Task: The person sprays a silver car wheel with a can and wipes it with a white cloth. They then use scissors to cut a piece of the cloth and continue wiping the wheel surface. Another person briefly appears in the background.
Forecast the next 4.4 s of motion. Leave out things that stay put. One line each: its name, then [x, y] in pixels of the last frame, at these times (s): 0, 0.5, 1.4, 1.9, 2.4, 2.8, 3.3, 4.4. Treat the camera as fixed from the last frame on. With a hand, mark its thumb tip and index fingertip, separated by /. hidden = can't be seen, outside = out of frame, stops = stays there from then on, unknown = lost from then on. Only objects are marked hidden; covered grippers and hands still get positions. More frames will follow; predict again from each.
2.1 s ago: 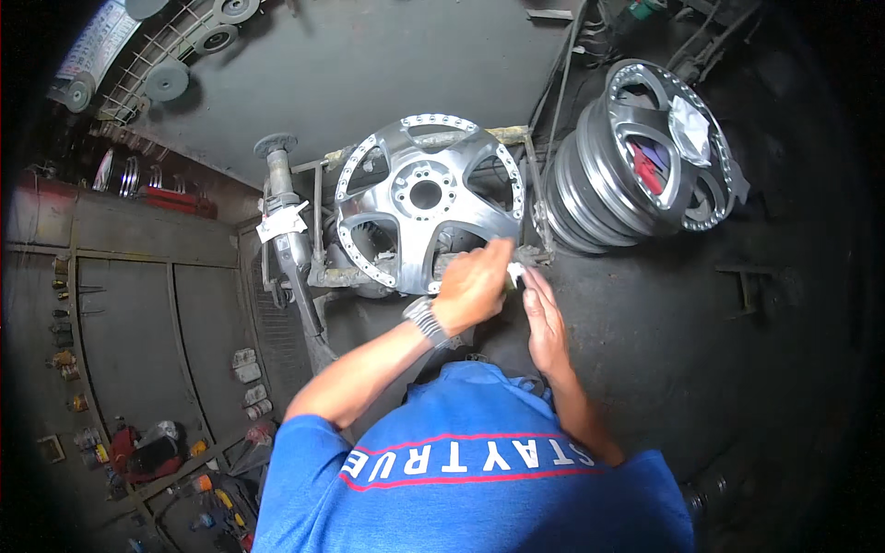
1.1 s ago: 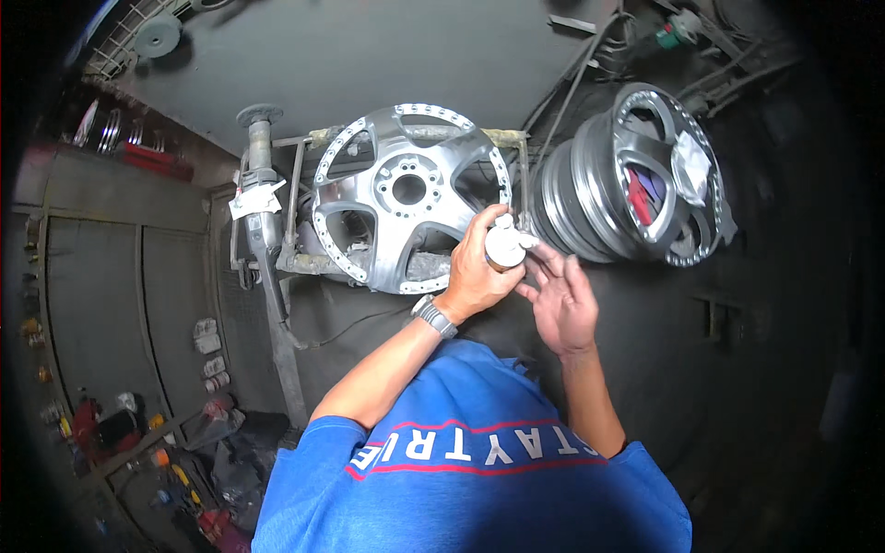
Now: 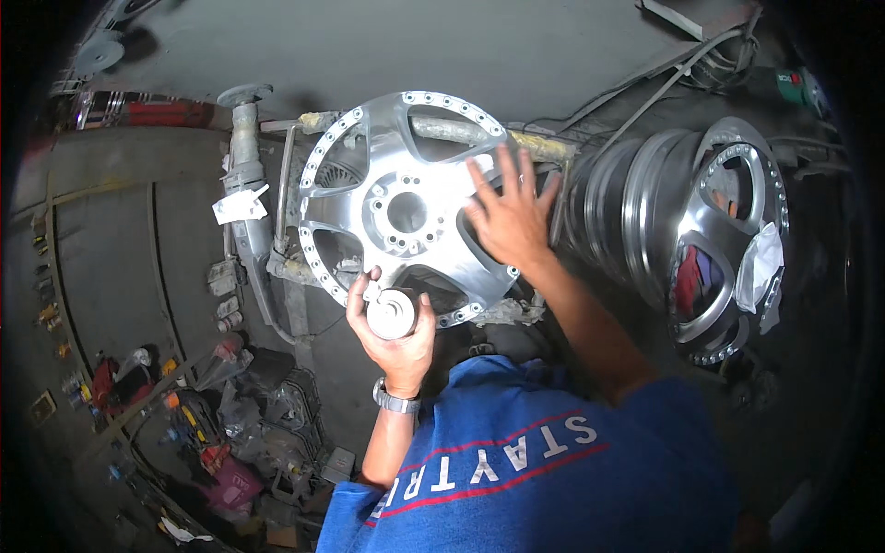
small polish can with white flip-top cap: [391, 314] [377, 316] [373, 327] [376, 316] [385, 308] [390, 300] [394, 302] [376, 313]
left hand: [425, 300]/[361, 278] [411, 299]/[346, 280] [406, 308]/[341, 292] [409, 301]/[344, 280] [419, 294]/[353, 267] [423, 287]/[357, 257] [429, 288]/[361, 259] [412, 297]/[343, 274]
right hand: [469, 204]/[474, 163] [462, 205]/[466, 164] [449, 211]/[445, 172] [481, 194]/[490, 157] [483, 190]/[497, 155] [492, 173]/[507, 145] [499, 175]/[515, 149] [488, 185]/[506, 153]

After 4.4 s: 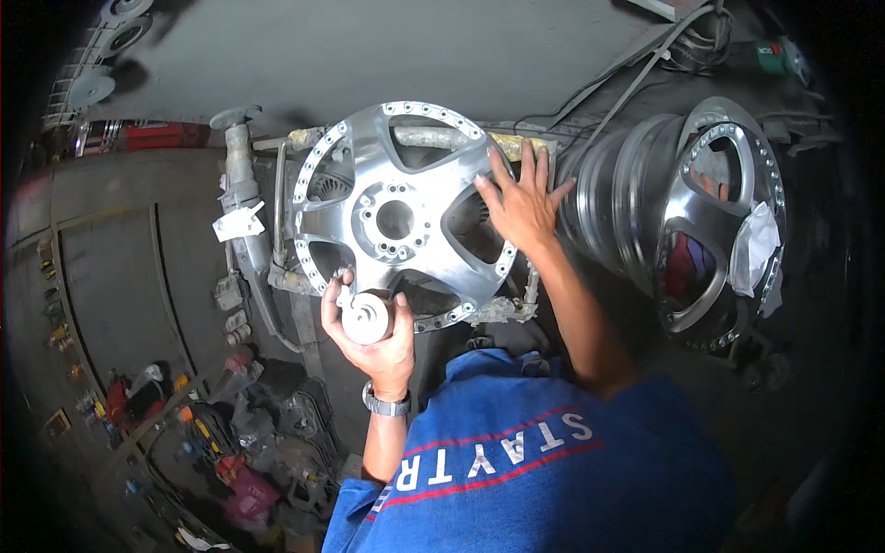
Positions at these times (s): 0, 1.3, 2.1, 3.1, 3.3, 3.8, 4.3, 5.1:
small polish can with white flip-top cap: [366, 318] [363, 330] [363, 318] [367, 317] [369, 317] [367, 329] [359, 336] [357, 340]
left hand: [401, 301]/[333, 283] [396, 308]/[329, 294] [398, 301]/[331, 285] [403, 298]/[333, 281] [405, 299]/[335, 282] [399, 307]/[329, 298] [389, 313]/[320, 309] [386, 318]/[318, 316]
right hand: [471, 187]/[487, 155] [452, 214]/[459, 175] [480, 181]/[493, 152] [480, 164]/[498, 141] unknown

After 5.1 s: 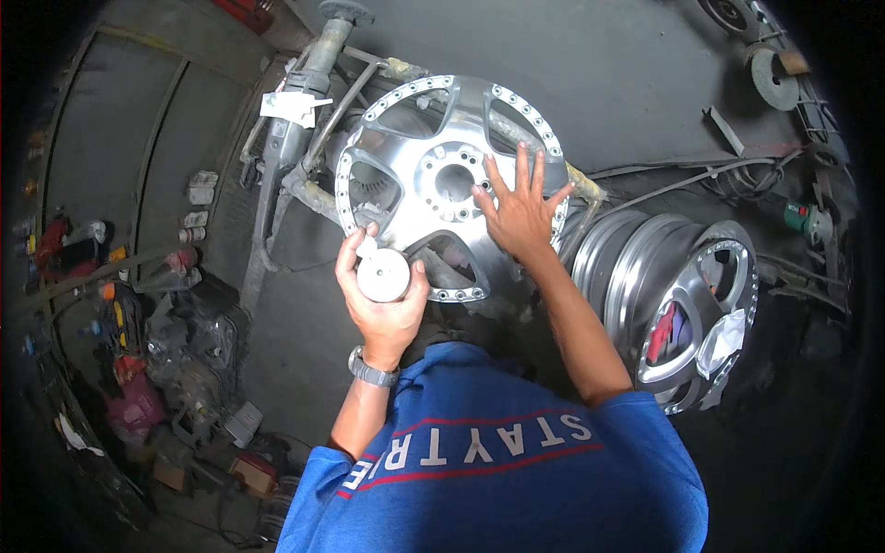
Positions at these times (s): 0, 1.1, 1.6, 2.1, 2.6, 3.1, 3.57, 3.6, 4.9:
small polish can with white flip-top cap: [383, 275] [324, 207] [318, 193] [323, 188] [325, 187] [329, 192] [326, 188] [326, 189] [331, 195]
left hand: [420, 266]/[356, 232] [358, 215]/[320, 164] [350, 202]/[313, 150] [355, 197]/[322, 143] [358, 195]/[325, 142] [359, 200]/[330, 148] [356, 197]/[328, 146] [355, 197]/[328, 146] [360, 203]/[329, 147]
right hand: [479, 194]/[492, 160] [462, 178]/[493, 157] [455, 168]/[486, 141] [450, 171]/[479, 145] [441, 164]/[469, 138] [446, 167]/[476, 139] [438, 166]/[467, 139] [443, 166]/[472, 140] [451, 161]/[479, 138]

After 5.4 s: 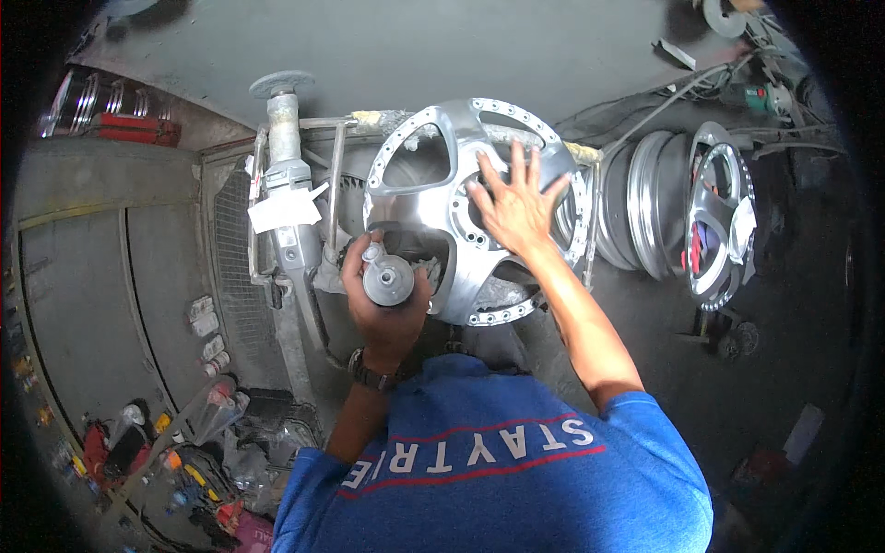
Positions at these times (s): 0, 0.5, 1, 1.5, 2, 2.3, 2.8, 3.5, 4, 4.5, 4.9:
small polish can with white flip-top cap: [387, 281] [382, 279] [391, 258] [335, 305] [300, 318] [342, 246] [377, 264] [366, 285] [360, 288] [360, 282] [361, 277]
left hand: [420, 275]/[364, 239] [414, 273]/[356, 237] [419, 256]/[369, 213] [343, 324]/[319, 279] [332, 302]/[267, 286] [381, 232]/[303, 207] [409, 250]/[341, 226] [396, 266]/[325, 259] [388, 268]/[322, 262] [388, 264]/[321, 252] [390, 262]/[322, 247]

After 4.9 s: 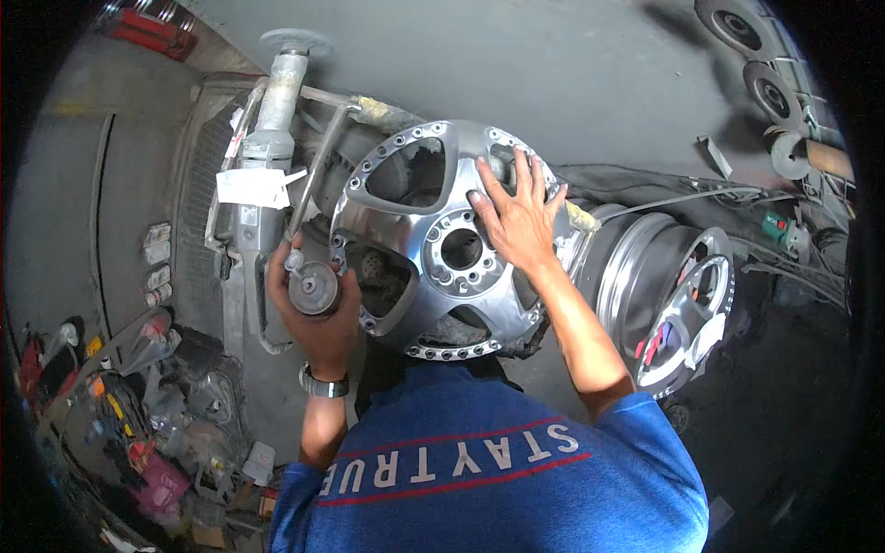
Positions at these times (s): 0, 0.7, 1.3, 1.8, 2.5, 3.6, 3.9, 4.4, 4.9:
small polish can with white flip-top cap: [314, 288] [305, 289] [308, 286] [304, 290] [306, 291] [303, 304] [303, 307] [298, 305] [300, 301]
left hand: [348, 277]/[282, 245] [339, 275]/[271, 249] [341, 272]/[275, 246] [337, 276]/[271, 251] [338, 277]/[272, 254] [335, 289]/[268, 271] [331, 289]/[267, 270] [331, 289]/[264, 270] [334, 287]/[266, 262]
right hand: [474, 207]/[481, 169] [473, 174]/[481, 140] unknown

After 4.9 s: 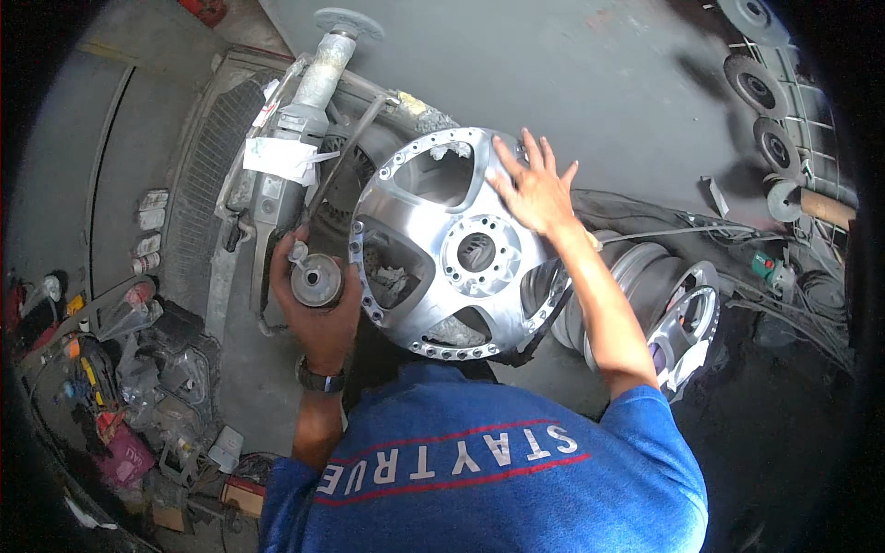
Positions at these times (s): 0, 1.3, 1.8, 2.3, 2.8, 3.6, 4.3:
small polish can with white flip-top cap: [315, 279] [295, 298] [290, 298] [287, 298] [286, 299] [293, 300] [285, 299]
left hand: [351, 271]/[287, 235] [322, 285]/[264, 257] [322, 291]/[263, 258] [321, 292]/[266, 258] [315, 289]/[256, 260] [327, 294]/[268, 258] [323, 294]/[264, 258]
right hand: [486, 179]/[498, 146] [462, 242]/[482, 202] [451, 240]/[475, 208] [426, 266]/[449, 234] [431, 279]/[445, 239] [439, 247]/[456, 219] [428, 251]/[446, 230]

